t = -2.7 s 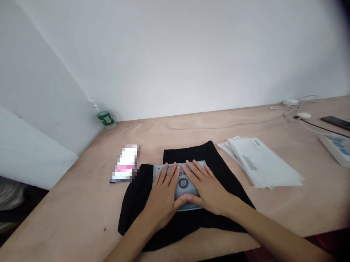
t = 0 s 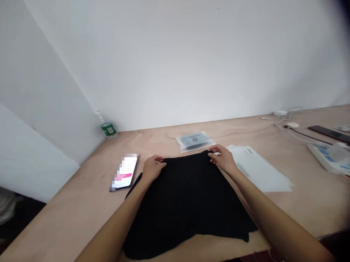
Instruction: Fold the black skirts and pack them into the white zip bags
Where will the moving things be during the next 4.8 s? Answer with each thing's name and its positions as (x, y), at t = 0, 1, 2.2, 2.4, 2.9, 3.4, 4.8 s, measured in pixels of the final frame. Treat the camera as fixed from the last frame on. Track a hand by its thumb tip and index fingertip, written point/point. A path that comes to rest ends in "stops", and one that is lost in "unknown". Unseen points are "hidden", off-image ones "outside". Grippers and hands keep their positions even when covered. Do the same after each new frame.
black skirt: (189, 198) (188, 205) (185, 198) (184, 197) (181, 190) (178, 187) (181, 185)
left hand: (165, 161)/(163, 158) (143, 234)/(149, 221) (136, 195)/(133, 186) (134, 195)/(128, 186) (118, 203)/(118, 201) (139, 189)/(130, 184) (167, 188)/(156, 172)
right hand: (211, 154)/(209, 151) (238, 210)/(230, 201) (228, 181)/(227, 174) (229, 185)/(228, 174) (175, 229)/(168, 208) (167, 220)/(163, 194) (202, 202)/(193, 188)

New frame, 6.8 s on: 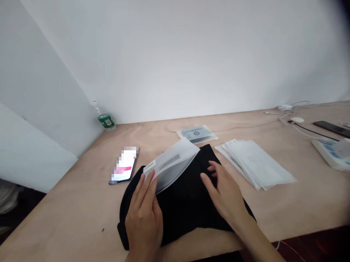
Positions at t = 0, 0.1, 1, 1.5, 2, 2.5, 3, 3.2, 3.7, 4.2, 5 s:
black skirt: (188, 186) (187, 186) (195, 183) (193, 175) (185, 176) (186, 178) (185, 180) (183, 184) (186, 181) (180, 184) (182, 183)
frosted white zip bag: (171, 163) (166, 160) (166, 162) (174, 169) (183, 172) (186, 174) (186, 178) (185, 182) (186, 180) (181, 184) (181, 184)
left hand: (154, 193)/(159, 174) (150, 192)/(156, 172) (170, 185)/(177, 164) (186, 196)/(197, 169) (187, 202)/(202, 185) (180, 193)/(184, 190) (178, 196)/(182, 199) (163, 206)/(163, 198) (158, 200)/(153, 188) (152, 199)/(144, 190) (178, 186)/(180, 168)
right hand: (206, 175)/(208, 166) (197, 175)/(203, 170) (204, 176)/(205, 163) (196, 172)/(198, 167) unknown

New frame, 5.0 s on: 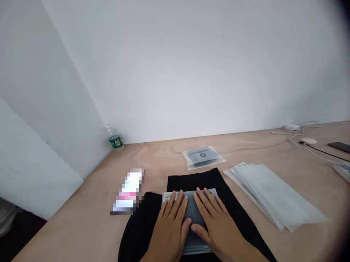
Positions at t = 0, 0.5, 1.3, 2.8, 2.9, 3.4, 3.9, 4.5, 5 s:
black skirt: (191, 217) (191, 218) (205, 149) (204, 153) stops
frosted white zip bag: (191, 218) (191, 220) (203, 150) (205, 154) stops
black skirt: (227, 207) (227, 207) (227, 207) (202, 226) (203, 232) (201, 242) (196, 252) (193, 227) (190, 220)
left hand: (187, 220)/(189, 197) (186, 220)/(188, 198) (169, 203)/(174, 196) (172, 184)/(173, 184) (171, 195)/(174, 193) outside (141, 248)/(139, 251) (152, 205)/(148, 210) (130, 235)/(127, 240)
right hand: (194, 228)/(193, 196) (195, 232)/(192, 199) (219, 142)/(217, 141) (228, 183)/(227, 181) (235, 194)/(233, 192) (263, 261)/(248, 240) (262, 240)/(263, 248) (242, 212)/(238, 208) (191, 251)/(179, 235)

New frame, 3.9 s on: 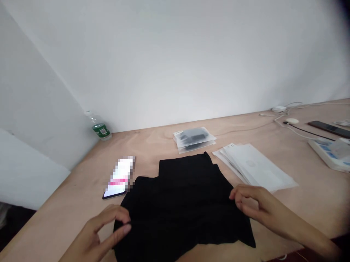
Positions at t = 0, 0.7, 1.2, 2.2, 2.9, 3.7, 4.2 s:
black skirt: (183, 221) (181, 202) (178, 197) (183, 192) (193, 202) (184, 202) (188, 204)
frosted white zip bag: (259, 167) (259, 167) (259, 167) (259, 167) (259, 167) (259, 167) (202, 158)
left hand: (131, 225)/(130, 227) (141, 187)/(138, 192) (121, 215)/(119, 219) (168, 200)/(161, 192) (186, 205)/(190, 194) (172, 223)/(186, 220) (174, 212)/(181, 199)
right hand: (241, 205)/(242, 211) (226, 185)/(223, 182) (178, 222)/(167, 210) (205, 197)/(201, 183) (210, 190)/(207, 181) (232, 176)/(231, 169) (220, 187)/(207, 173)

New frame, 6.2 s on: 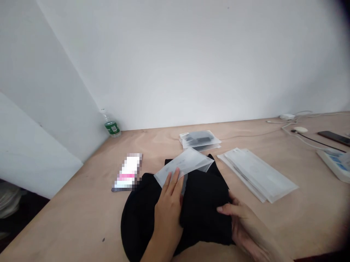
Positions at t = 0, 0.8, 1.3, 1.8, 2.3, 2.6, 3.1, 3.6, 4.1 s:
black skirt: (203, 204) (199, 184) (192, 188) (188, 189) (187, 188) (184, 187) (185, 189) (189, 190) (182, 186)
frosted white zip bag: (182, 167) (194, 178) (191, 184) (187, 187) (186, 185) (183, 183) (184, 186) (186, 187) (180, 184)
left hand: (173, 195)/(184, 175) (192, 209)/(208, 188) (186, 212)/(196, 206) (187, 206)/(190, 211) (194, 199)/(189, 171) (186, 205)/(180, 173) (166, 212)/(172, 189) (158, 208)/(163, 208) (151, 203)/(157, 205)
right hand: (220, 208)/(215, 184) (202, 188)/(203, 174) (201, 210)/(196, 200) (190, 188)/(185, 174) (186, 201)/(182, 174) (184, 201)/(182, 174) (194, 205)/(192, 175) (167, 214)/(164, 215) (217, 195)/(214, 199)

